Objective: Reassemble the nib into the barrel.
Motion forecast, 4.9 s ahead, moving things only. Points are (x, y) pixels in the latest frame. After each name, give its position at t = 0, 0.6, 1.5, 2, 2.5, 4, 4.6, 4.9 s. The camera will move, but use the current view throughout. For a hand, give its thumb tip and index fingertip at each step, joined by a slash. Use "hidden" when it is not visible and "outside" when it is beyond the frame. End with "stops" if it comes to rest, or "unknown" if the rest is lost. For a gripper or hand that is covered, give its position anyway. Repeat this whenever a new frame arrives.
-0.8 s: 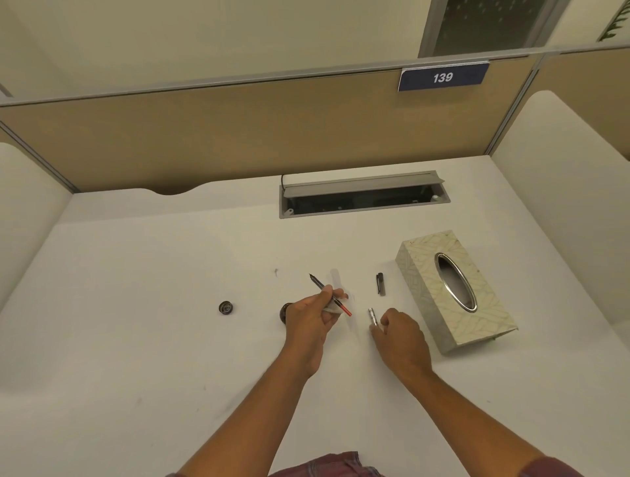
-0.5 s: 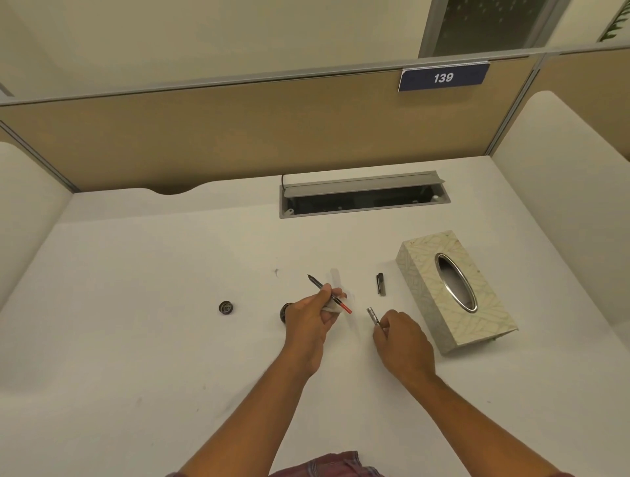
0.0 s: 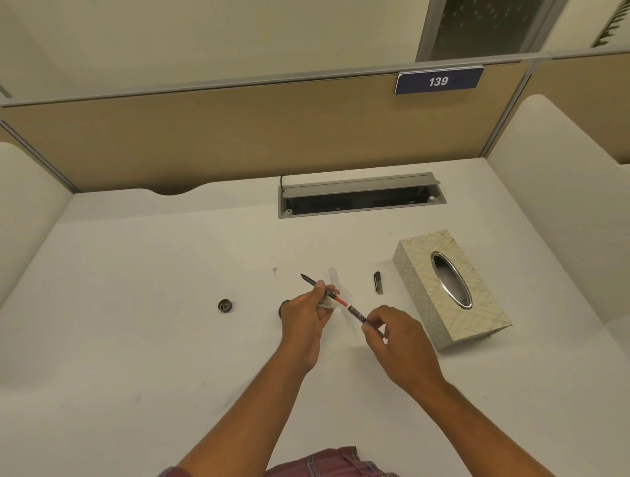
silver patterned pen barrel: (362, 319) (360, 317) (351, 308) stops
used white tissue: (328, 302) (333, 307) (333, 299) (336, 301) stops
left hand: (321, 286)/(334, 292) (331, 289)/(344, 294) (328, 284)/(343, 283) (326, 287)/(344, 287) (327, 290)/(346, 288) stops
right hand: (366, 325)/(368, 326) (362, 319)/(363, 320) (358, 312)/(355, 314) (358, 314)/(359, 314) (358, 307)/(358, 317) (354, 311)/(359, 312) (352, 312)/(359, 309) (356, 309)/(358, 316)

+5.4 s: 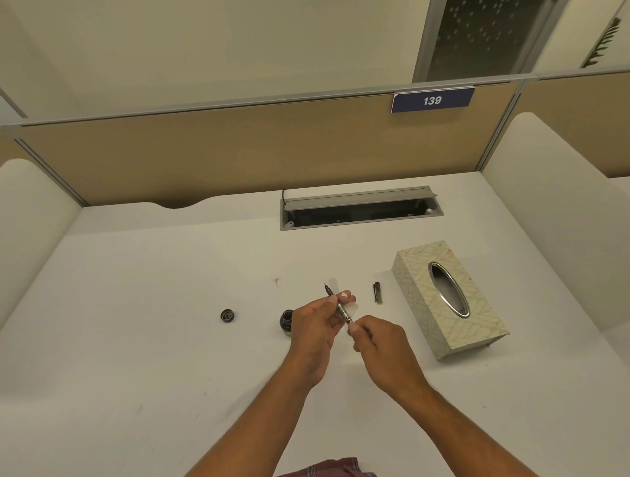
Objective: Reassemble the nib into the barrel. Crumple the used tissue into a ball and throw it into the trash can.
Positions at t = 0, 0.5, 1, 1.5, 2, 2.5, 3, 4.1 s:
black pen nib section with red converter: (332, 294) (343, 293) (364, 306) stops
silver patterned pen barrel: (348, 318) (352, 316) (369, 325) (369, 326) (371, 332) stops
used white tissue: (342, 300) (339, 321) (335, 336) (339, 336) (344, 343) (345, 371) (364, 418) outside
left hand: (332, 302)/(351, 301) (337, 317)/(349, 316) (334, 339)/(340, 327) (337, 336)/(342, 325) (339, 339)/(338, 316) (336, 366)/(336, 337) (365, 427)/(376, 417) outside
right hand: (354, 323)/(352, 337) (356, 323)/(355, 327) (373, 329)/(375, 340) (371, 330)/(377, 339) (354, 337)/(351, 320) (341, 377)/(339, 360) (372, 425)/(372, 426) outside

